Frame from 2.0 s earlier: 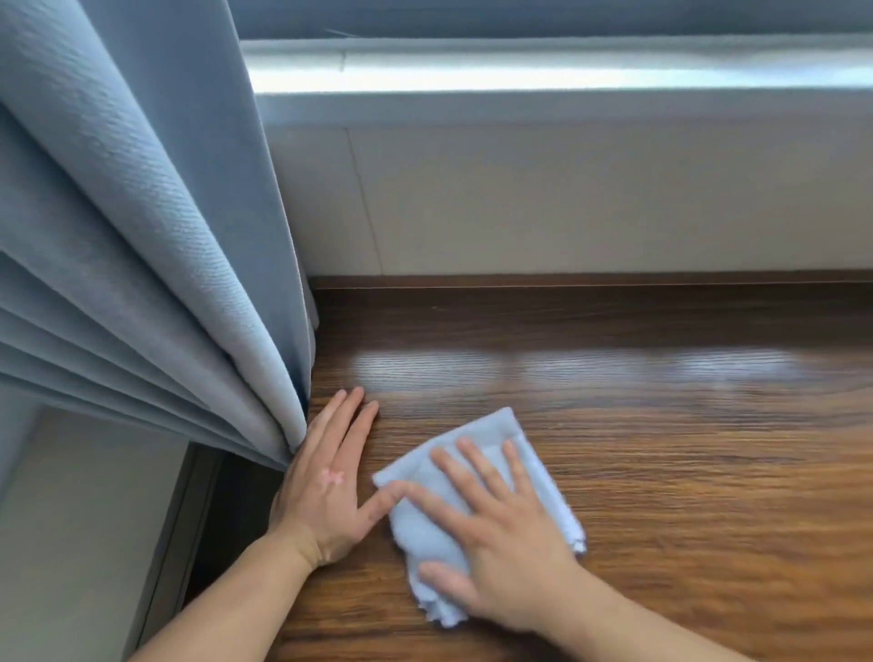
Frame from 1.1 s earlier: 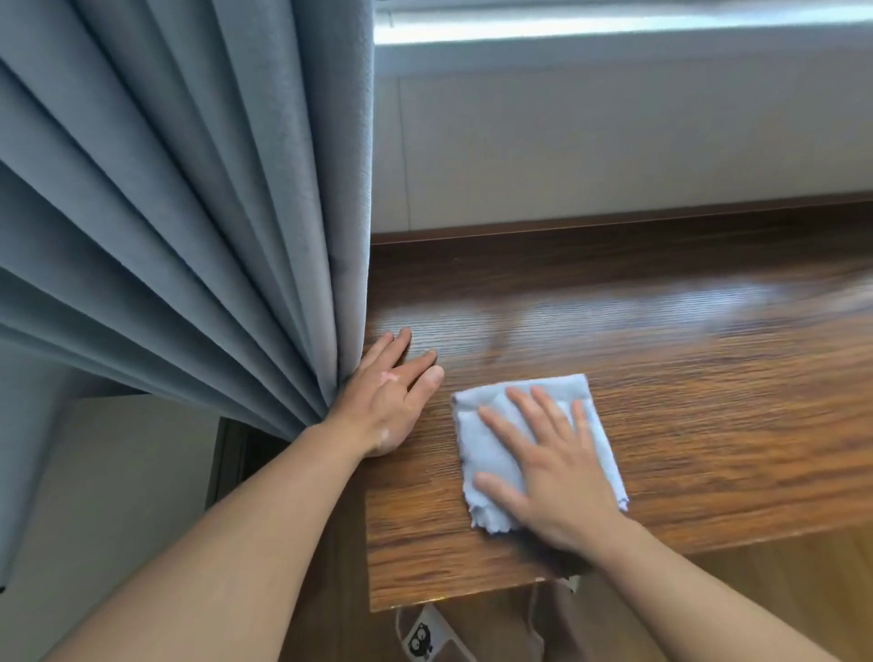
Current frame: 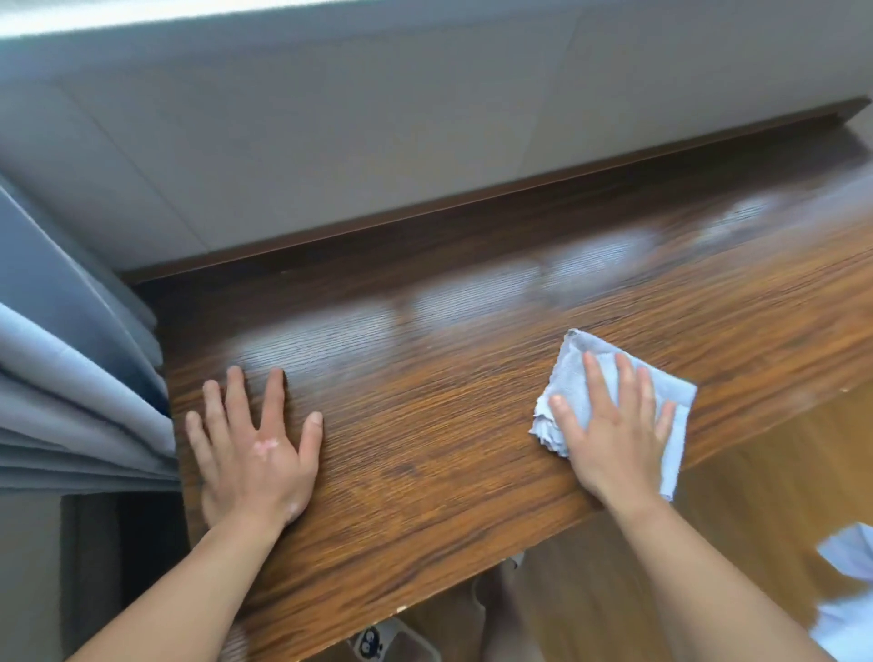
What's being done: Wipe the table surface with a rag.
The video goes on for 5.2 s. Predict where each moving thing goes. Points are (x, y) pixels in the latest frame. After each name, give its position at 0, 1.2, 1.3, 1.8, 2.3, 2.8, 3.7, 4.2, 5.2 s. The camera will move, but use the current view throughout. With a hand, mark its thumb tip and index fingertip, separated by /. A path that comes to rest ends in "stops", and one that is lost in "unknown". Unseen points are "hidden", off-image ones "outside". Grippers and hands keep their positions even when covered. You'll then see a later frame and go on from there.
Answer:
folded light blue rag: (617, 412) (443, 304) (429, 301) (493, 270) (583, 273) (649, 281) (687, 330) (568, 487) (658, 334)
left hand: (310, 413)/(271, 369) (302, 415)/(271, 376) (297, 416)/(268, 376) (371, 340)/(351, 307) (418, 302)/(396, 270) (422, 301)/(397, 268) (423, 304)/(400, 276) (456, 305)/(430, 273) (513, 270)/(489, 240)
right hand: (557, 398)/(586, 362) (395, 332)/(394, 282) (374, 318)/(383, 269) (446, 290)/(452, 247) (533, 276)/(548, 241) (601, 286)/(614, 250) (639, 318)/(661, 289) (522, 523)/(521, 443) (616, 349)/(621, 299)

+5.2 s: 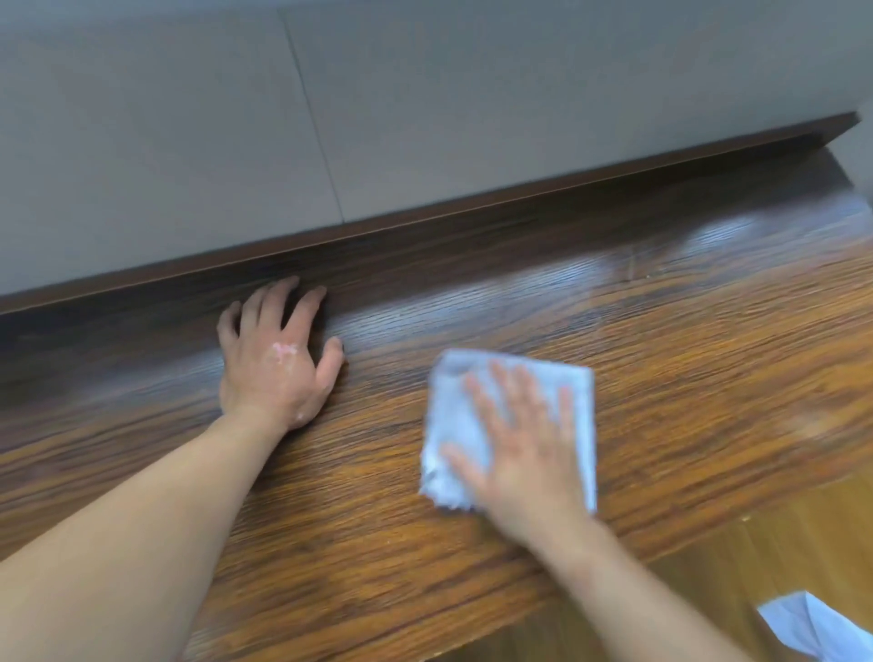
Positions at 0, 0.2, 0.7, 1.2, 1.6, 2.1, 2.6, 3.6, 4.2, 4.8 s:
folded light blue rag: (509, 433) (628, 350) (434, 465) (414, 466) (535, 315) (421, 332) (447, 338) (712, 271) (584, 433) (553, 506)
left hand: (332, 339)/(316, 294) (327, 335)/(312, 294) (320, 329)/(306, 295) (320, 351)/(308, 301) (304, 358)/(299, 302) (291, 369)/(287, 315) (303, 355)/(288, 308) (464, 303)/(436, 263) stops
right hand: (452, 450)/(475, 379) (575, 330)/(615, 302) (377, 498)/(384, 416) (352, 482)/(375, 407) (479, 305)/(524, 268) (373, 349)/(382, 294) (395, 357)/(399, 298) (663, 265)/(686, 232) (534, 462)/(537, 389) (494, 533)/(508, 451)

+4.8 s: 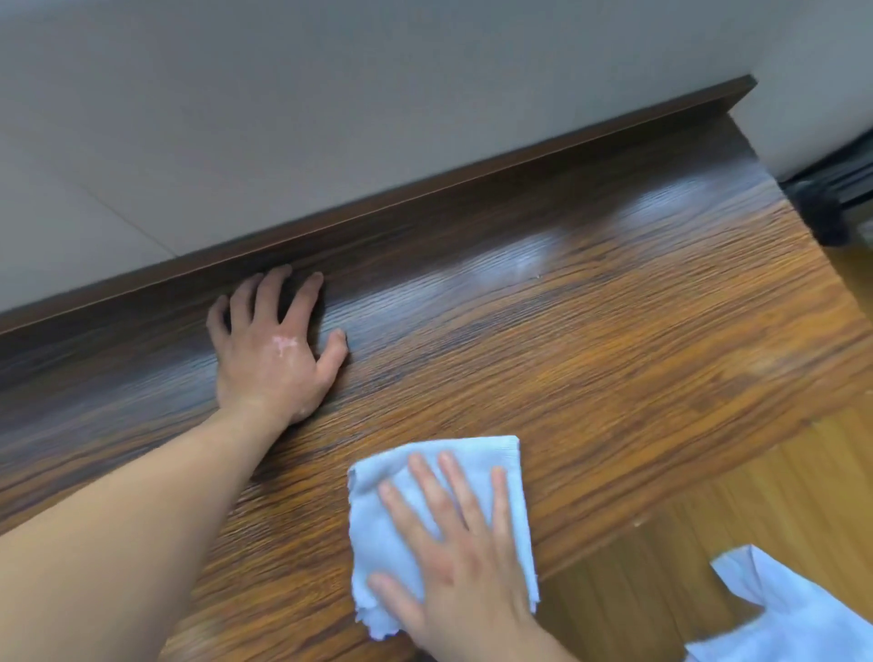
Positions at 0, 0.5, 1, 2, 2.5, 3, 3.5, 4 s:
folded light blue rag: (441, 535) (592, 427) (662, 440) (709, 400) (707, 305) (489, 436) (539, 283) (571, 239)
left hand: (336, 332)/(310, 282) (361, 350)/(332, 294) (375, 365)/(349, 309) (489, 306)/(467, 255) (491, 305)/(468, 256) (448, 309)/(426, 262) (388, 316)/(353, 260) (381, 292)/(344, 252)
right hand: (381, 571)/(392, 482) (527, 408)/(572, 369) (603, 428)/(643, 387) (648, 381)/(693, 351) (650, 299)/(686, 267) (441, 479)/(441, 400) (483, 273)/(519, 235) (517, 228)/(558, 198)

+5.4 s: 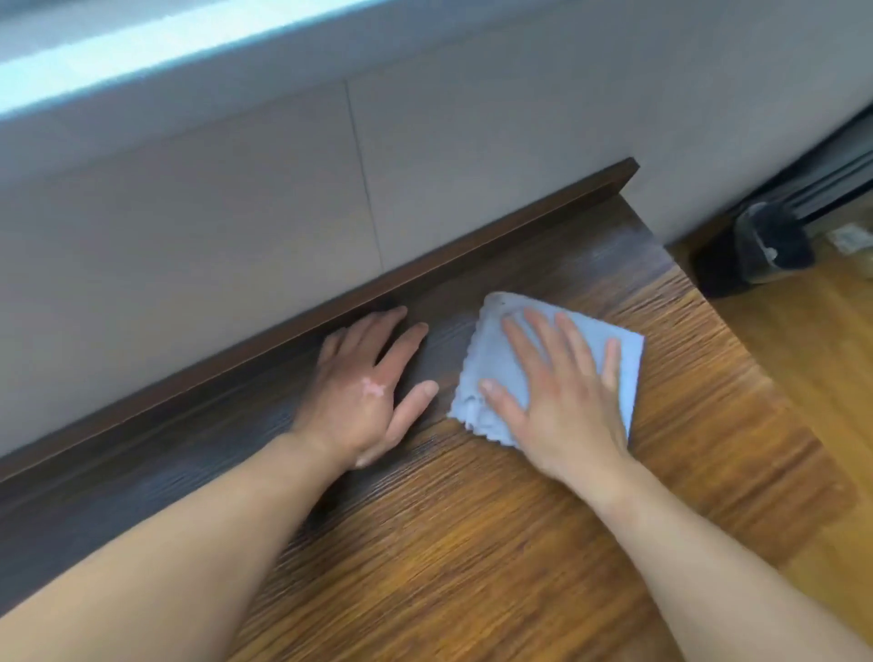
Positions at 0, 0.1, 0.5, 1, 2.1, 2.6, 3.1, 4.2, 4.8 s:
folded light blue rag: (548, 378) (613, 306) (523, 420) (614, 278) (748, 424) (564, 651) (742, 498) (629, 373) (655, 281)
left hand: (433, 384)/(416, 333) (439, 383)/(421, 329) (445, 391)/(419, 340) (443, 395)/(416, 343) (443, 396)/(418, 331) (441, 395)/(419, 330) (441, 395)/(418, 331) (618, 393)/(630, 323) (656, 304)/(662, 234)
right hand: (490, 383)/(511, 325) (558, 293)/(587, 255) (463, 443)/(470, 377) (551, 255)/(588, 223) (680, 411)/(714, 367) outside/(520, 569) (670, 454)/(720, 414) (628, 397)/(658, 351) (638, 307)/(689, 261)

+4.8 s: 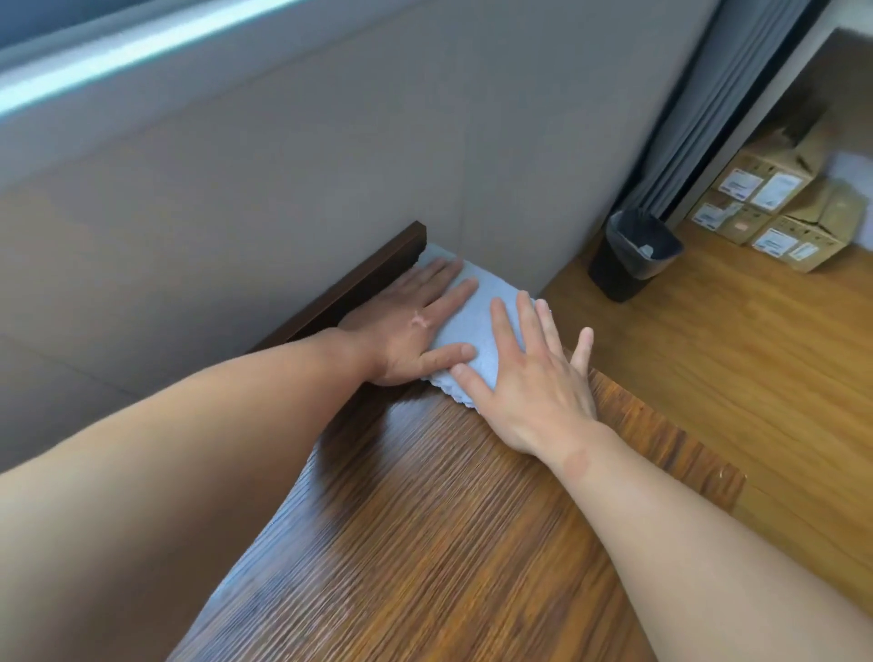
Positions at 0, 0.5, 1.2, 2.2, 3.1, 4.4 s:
folded light blue rag: (472, 325) (435, 359) (151, 629) outside hidden hidden
left hand: (472, 348)/(470, 278) (422, 394)/(424, 306) outside/(159, 537) outside unknown
right hand: (459, 356)/(499, 295) (408, 407)/(450, 335) outside/(189, 582) outside unknown

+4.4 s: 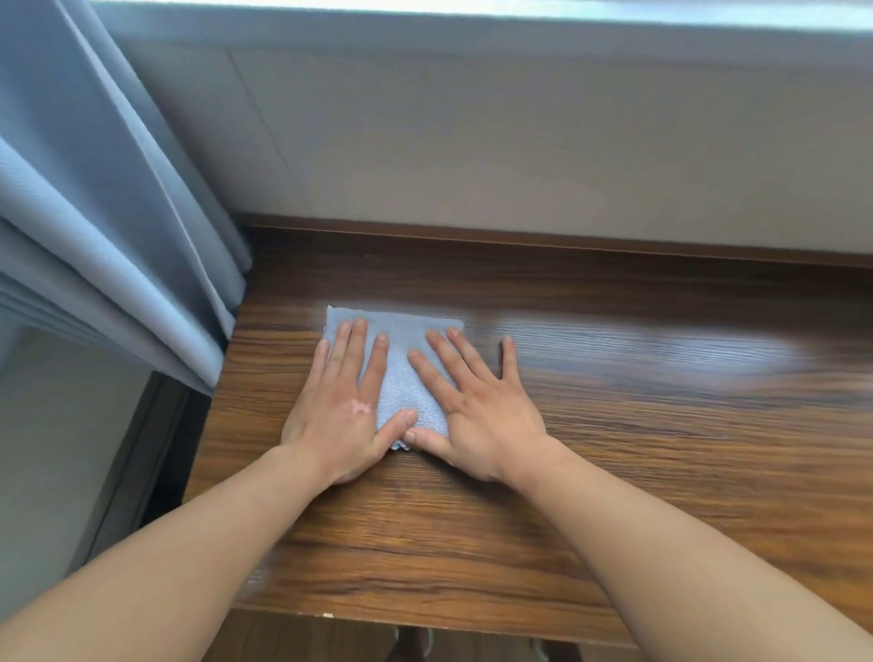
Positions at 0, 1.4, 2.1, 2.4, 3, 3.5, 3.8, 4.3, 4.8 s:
folded light blue rag: (394, 377) outside outside outside outside outside (836, 572) (561, 526) (306, 510)
left hand: (413, 404)/(378, 335) outside outside outside outside outside (814, 611)/(862, 532) (538, 580)/(579, 484) (299, 571)/(300, 469)
right hand: (402, 425)/(415, 348) outside outside outside outside outside (781, 613)/(836, 603) (515, 594)/(579, 557) (285, 595)/(343, 515)

